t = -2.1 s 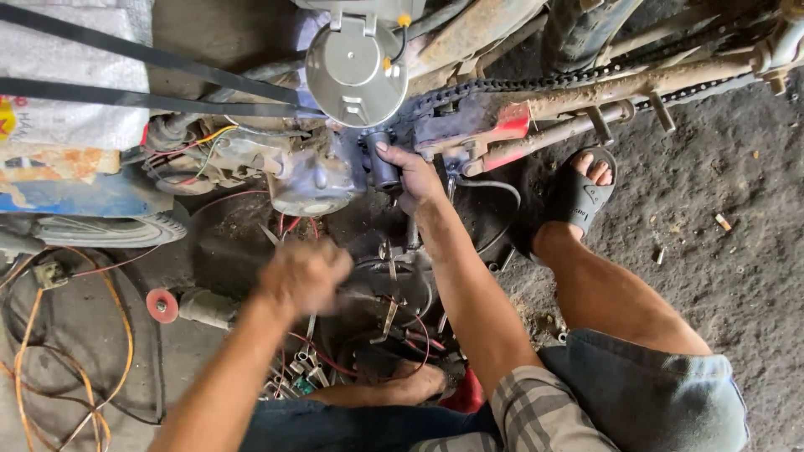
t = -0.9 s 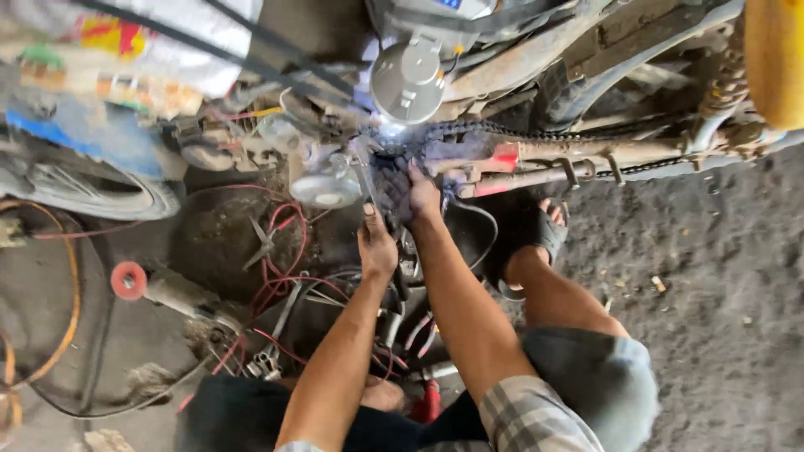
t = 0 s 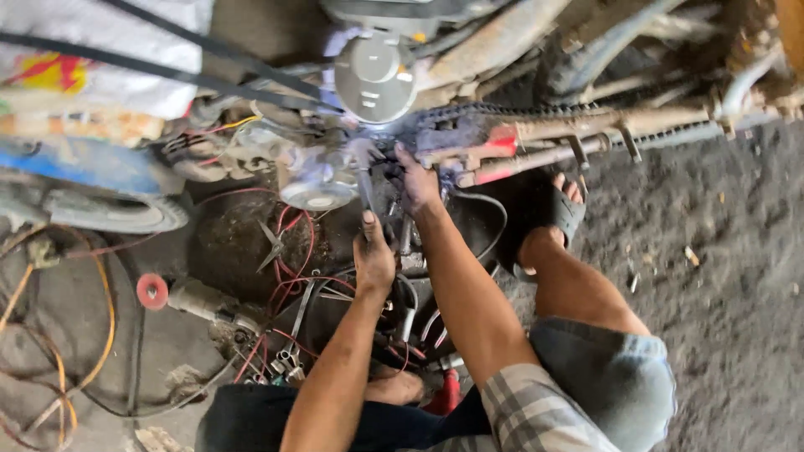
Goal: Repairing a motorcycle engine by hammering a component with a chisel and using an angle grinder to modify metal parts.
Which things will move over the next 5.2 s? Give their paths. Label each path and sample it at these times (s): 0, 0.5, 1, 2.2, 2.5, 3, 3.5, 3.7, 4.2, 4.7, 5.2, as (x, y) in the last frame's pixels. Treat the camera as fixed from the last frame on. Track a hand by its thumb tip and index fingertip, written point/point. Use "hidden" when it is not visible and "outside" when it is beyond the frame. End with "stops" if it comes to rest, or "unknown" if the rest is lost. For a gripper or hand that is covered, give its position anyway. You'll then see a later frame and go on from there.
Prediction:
claw hammer with black handle: (367, 195) (366, 174) (367, 178) (362, 179) (368, 182) (365, 181) (365, 178) (364, 174) (365, 181) (347, 208) (360, 186)
left hand: (361, 216)/(391, 243) (371, 191)/(397, 211) (368, 189)/(397, 218) (361, 191)/(390, 215) (368, 196)/(394, 216) (370, 196)/(399, 219) (360, 190)/(393, 212) (364, 188)/(398, 212) (362, 192)/(393, 214) (352, 220)/(359, 221) (361, 202)/(383, 219)
right hand: (396, 141)/(395, 152) (405, 141)/(389, 154) (407, 154)/(406, 168) (396, 147)/(398, 164) (393, 145)/(391, 155) (405, 143)/(399, 155) (406, 141)/(394, 158) (407, 142)/(394, 160) (401, 151)/(393, 160) (382, 134)/(395, 149) (401, 148)/(391, 158)

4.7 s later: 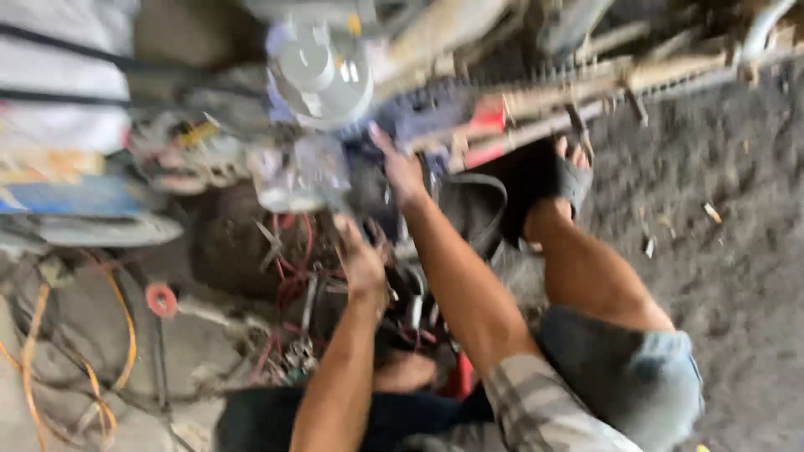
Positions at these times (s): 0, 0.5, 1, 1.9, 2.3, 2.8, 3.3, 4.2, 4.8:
claw hammer with black handle: (334, 201) (349, 177) (359, 173) (353, 174) (355, 171) (355, 171) (349, 179) (351, 175) (354, 171)
left hand: (339, 215)/(349, 213) (349, 193)/(375, 209) (361, 186)/(392, 202) (357, 189)/(390, 209) (352, 180)/(392, 203) (353, 185)/(386, 205) (350, 197)/(381, 211) (356, 187)/(392, 208) (356, 182)/(391, 205)
right hand: (366, 120)/(384, 133) (388, 134)/(379, 145) (386, 126)/(375, 142) (390, 136)/(374, 147) (393, 127)/(375, 152) (388, 148)/(380, 156) (388, 129)/(375, 147) (389, 130)/(372, 152) (391, 141)/(373, 154)

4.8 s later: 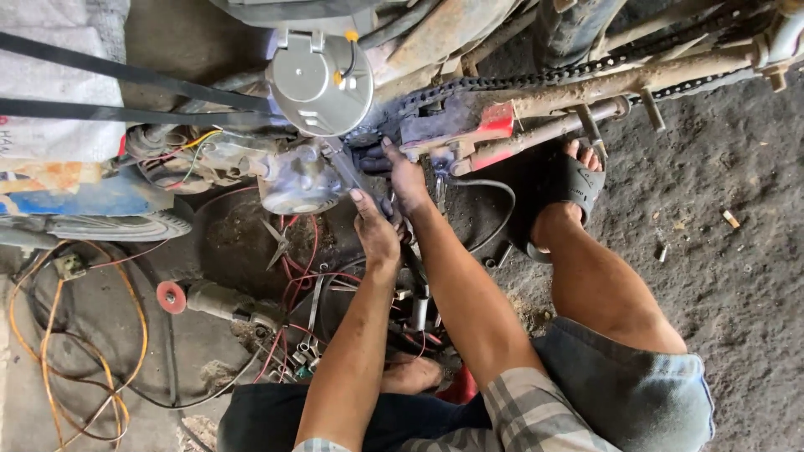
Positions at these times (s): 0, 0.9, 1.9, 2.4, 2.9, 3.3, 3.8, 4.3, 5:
claw hammer with black handle: (348, 177) (347, 181) (343, 258) (299, 262) (352, 180) stops
dark cylindrical metal socket: (372, 156) (368, 162) (396, 152) (382, 151) (379, 151) (381, 148) (376, 151) stops
left hand: (350, 188)/(388, 210) (354, 193)/(393, 213) (342, 258)/(345, 245) (337, 266)/(363, 287) (360, 199)/(387, 206) (370, 195)/(398, 211) (366, 196)/(391, 208) stops
right hand: (386, 142)/(369, 155) (384, 153)/(379, 159) (408, 128)/(385, 148) (392, 126)/(374, 143) (389, 129)/(368, 145) (390, 124)/(367, 146) (379, 129)/(363, 144) (378, 140)/(369, 148) (379, 143)/(372, 150)

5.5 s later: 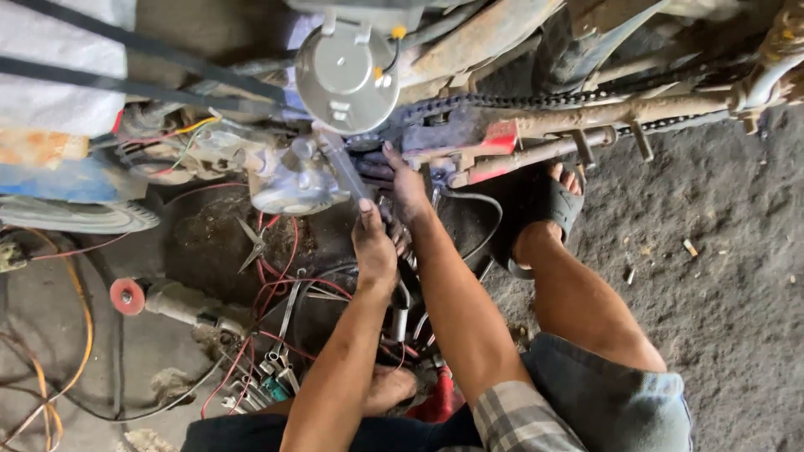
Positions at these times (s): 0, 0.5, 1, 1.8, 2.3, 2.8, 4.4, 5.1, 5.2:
claw hammer with black handle: (352, 182) (353, 183) (352, 185) (351, 185) (352, 184) (350, 184) (274, 287) stops
dark cylindrical metal socket: (374, 157) (368, 159) (377, 156) (373, 157) (370, 162) (374, 156) (361, 234) (367, 159) (369, 158)
left hand: (356, 202)/(384, 220) (362, 198)/(389, 216) (361, 201)/(389, 216) (361, 203)/(390, 217) (362, 201)/(388, 217) (359, 203)/(388, 222) (280, 293)/(315, 303) (276, 291)/(308, 319) (279, 288)/(308, 315)
right hand: (384, 137)/(362, 152) (376, 150)/(370, 157) (392, 137)/(366, 154) (385, 135)/(363, 152) (377, 149)/(370, 157) (386, 138)/(363, 154) (350, 228)/(353, 225) (371, 145)/(358, 149) (370, 145)/(364, 151)

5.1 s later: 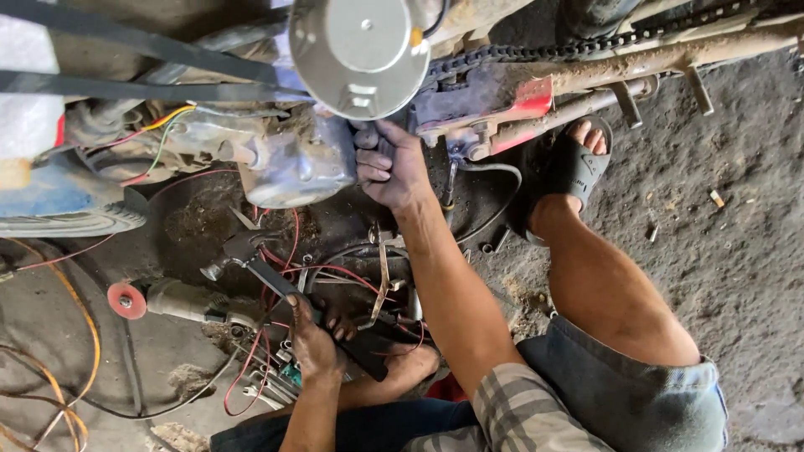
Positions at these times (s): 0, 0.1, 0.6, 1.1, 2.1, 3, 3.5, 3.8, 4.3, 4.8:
claw hammer with black handle: (284, 289) (285, 285) (286, 282) (289, 280) (299, 281) (305, 282) (310, 282) stops
left hand: (287, 293)/(326, 319) (290, 289)/(325, 315) (294, 286)/(326, 309) (297, 285)/(321, 310) (310, 284)/(327, 299) (317, 289)/(330, 305) (331, 281)/(336, 306) (331, 283)/(339, 304) (337, 281)/(341, 306) (340, 284)/(343, 302)

